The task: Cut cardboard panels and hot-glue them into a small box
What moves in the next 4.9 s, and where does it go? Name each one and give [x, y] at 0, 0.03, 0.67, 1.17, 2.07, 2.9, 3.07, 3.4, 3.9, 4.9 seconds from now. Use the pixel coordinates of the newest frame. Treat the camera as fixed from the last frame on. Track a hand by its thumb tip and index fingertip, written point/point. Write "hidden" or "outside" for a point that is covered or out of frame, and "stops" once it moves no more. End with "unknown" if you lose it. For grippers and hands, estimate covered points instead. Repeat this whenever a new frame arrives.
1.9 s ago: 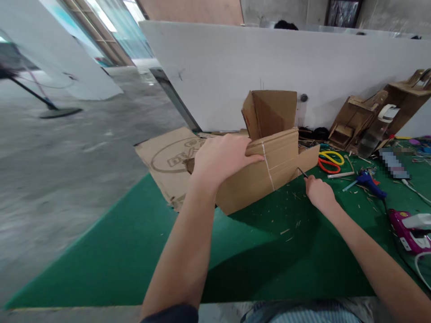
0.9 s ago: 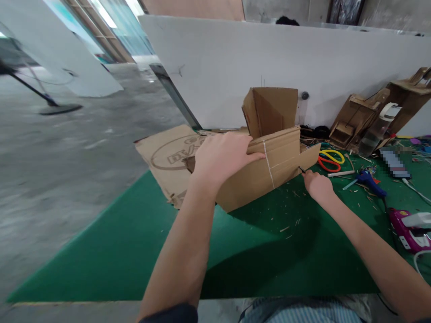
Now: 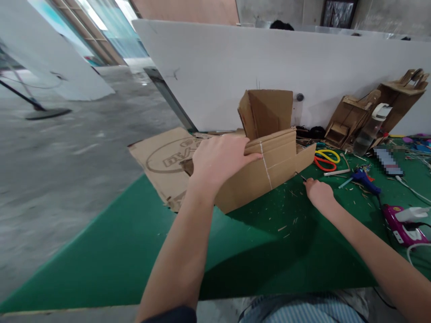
cardboard panel with white lines: [253, 173] [253, 173] [254, 173] [294, 113] [269, 160] [281, 172] [281, 172] [280, 173] [286, 150] [262, 150]
utility knife: [302, 178] [303, 178] [308, 183] [333, 165] [313, 154] [297, 155] [297, 155] [312, 152] [349, 141] [320, 174]
left hand: [264, 156]/[246, 154] [264, 155]/[246, 154] [265, 154]/[246, 152] [257, 130]/[256, 131] [268, 150]/[255, 154] [281, 145]/[274, 150] [282, 145]/[274, 148] [281, 143]/[274, 148] [265, 132]/[261, 143] [277, 182]/[272, 177]
right hand: [307, 183]/[311, 186] [307, 183]/[311, 186] [310, 186]/[314, 190] [327, 165]/[325, 172] [316, 168]/[312, 153] [303, 178]/[302, 160] [302, 177]/[301, 161] [311, 167]/[309, 160] [339, 152]/[337, 148] [308, 172]/[308, 176]

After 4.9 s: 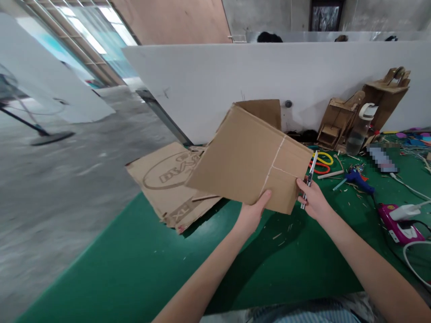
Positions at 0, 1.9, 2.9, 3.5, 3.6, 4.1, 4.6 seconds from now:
cardboard panel with white lines: [251, 160] [227, 146] [234, 150] [242, 153] [242, 154] [248, 157] [249, 157]
utility knife: [310, 179] [298, 183] stops
red and yellow scissors: [321, 162] [318, 183] [318, 184] [316, 186] stops
left hand: [267, 191]/[263, 185] [230, 178]/[224, 172] [235, 180]/[230, 175] [241, 183]/[235, 177] [241, 183]/[235, 178] [245, 186]/[240, 178] [244, 186]/[239, 178]
right hand: [298, 177]/[300, 181] [311, 190]/[320, 192] [312, 191]/[324, 192] [312, 192]/[323, 193] [312, 193]/[323, 194] [311, 191]/[321, 195] [311, 192]/[320, 195]

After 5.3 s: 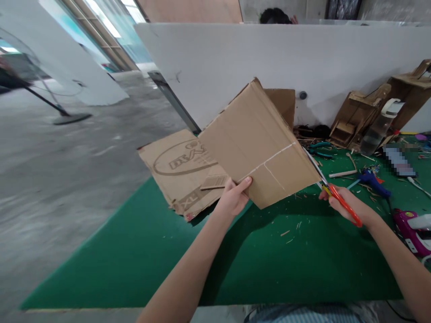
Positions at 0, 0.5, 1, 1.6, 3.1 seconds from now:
cardboard panel with white lines: [259, 145] [259, 147] [264, 151] [268, 152] [274, 163]
left hand: [251, 178]/[247, 170] [250, 178]/[246, 169] [255, 180]/[251, 170] [258, 182]/[254, 172] [260, 184]/[259, 173]
right hand: [325, 200]/[321, 202] [326, 201]/[321, 206] [320, 197]/[331, 206] [319, 194]/[328, 206] [325, 196]/[330, 215]

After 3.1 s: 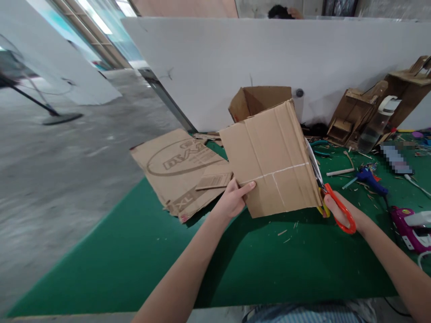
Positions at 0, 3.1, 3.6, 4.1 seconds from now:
cardboard panel with white lines: [271, 161] [286, 179] [288, 182] [293, 186]
red and yellow scissors: [327, 192] [332, 190] [337, 185] [341, 181]
left hand: [256, 183]/[255, 173] [268, 192]/[267, 181] [270, 196]/[271, 183] [273, 196]/[274, 183]
right hand: [322, 195]/[327, 214] [324, 186]/[328, 204] unknown

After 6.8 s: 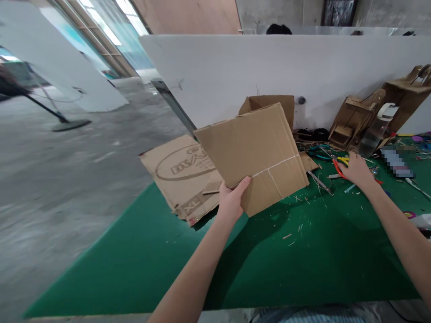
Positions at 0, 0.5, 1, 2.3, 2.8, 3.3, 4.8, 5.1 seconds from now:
cardboard panel with white lines: [255, 159] [253, 156] [256, 152] [279, 159] [303, 182] [297, 182] [288, 167] [287, 168]
utility knife: [321, 183] [321, 175] hidden [328, 189] [360, 142] [343, 140] [301, 144] [300, 146]
left hand: [250, 176]/[241, 170] [247, 178]/[238, 170] [251, 177]/[246, 170] [267, 186]/[268, 180] [288, 207]/[285, 213] [289, 163]/[283, 154] [291, 143]/[286, 147] [291, 143]/[287, 147]
right hand: [337, 163]/[344, 157] [329, 181]/[325, 179] unknown

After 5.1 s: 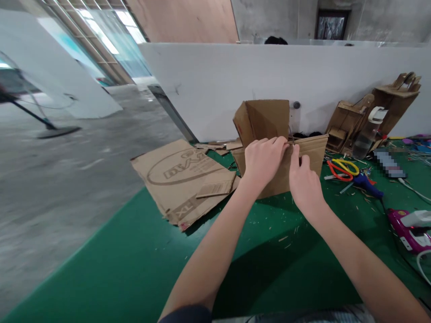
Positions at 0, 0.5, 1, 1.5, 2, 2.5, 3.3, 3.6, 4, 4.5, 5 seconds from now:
utility knife: [295, 147] [296, 154] [294, 147] [296, 153] [295, 154] [294, 149] [294, 157] [295, 155] [294, 153] [294, 150] [294, 157]
right hand: [299, 171]/[293, 148] [303, 181]/[295, 158] [301, 170]/[294, 149] [302, 180]/[296, 156] [301, 181]/[297, 156] [300, 173]/[296, 149] [302, 184]/[297, 160] [302, 187]/[297, 162] [302, 180]/[296, 155] [301, 176]/[295, 151] [303, 185]/[296, 160]

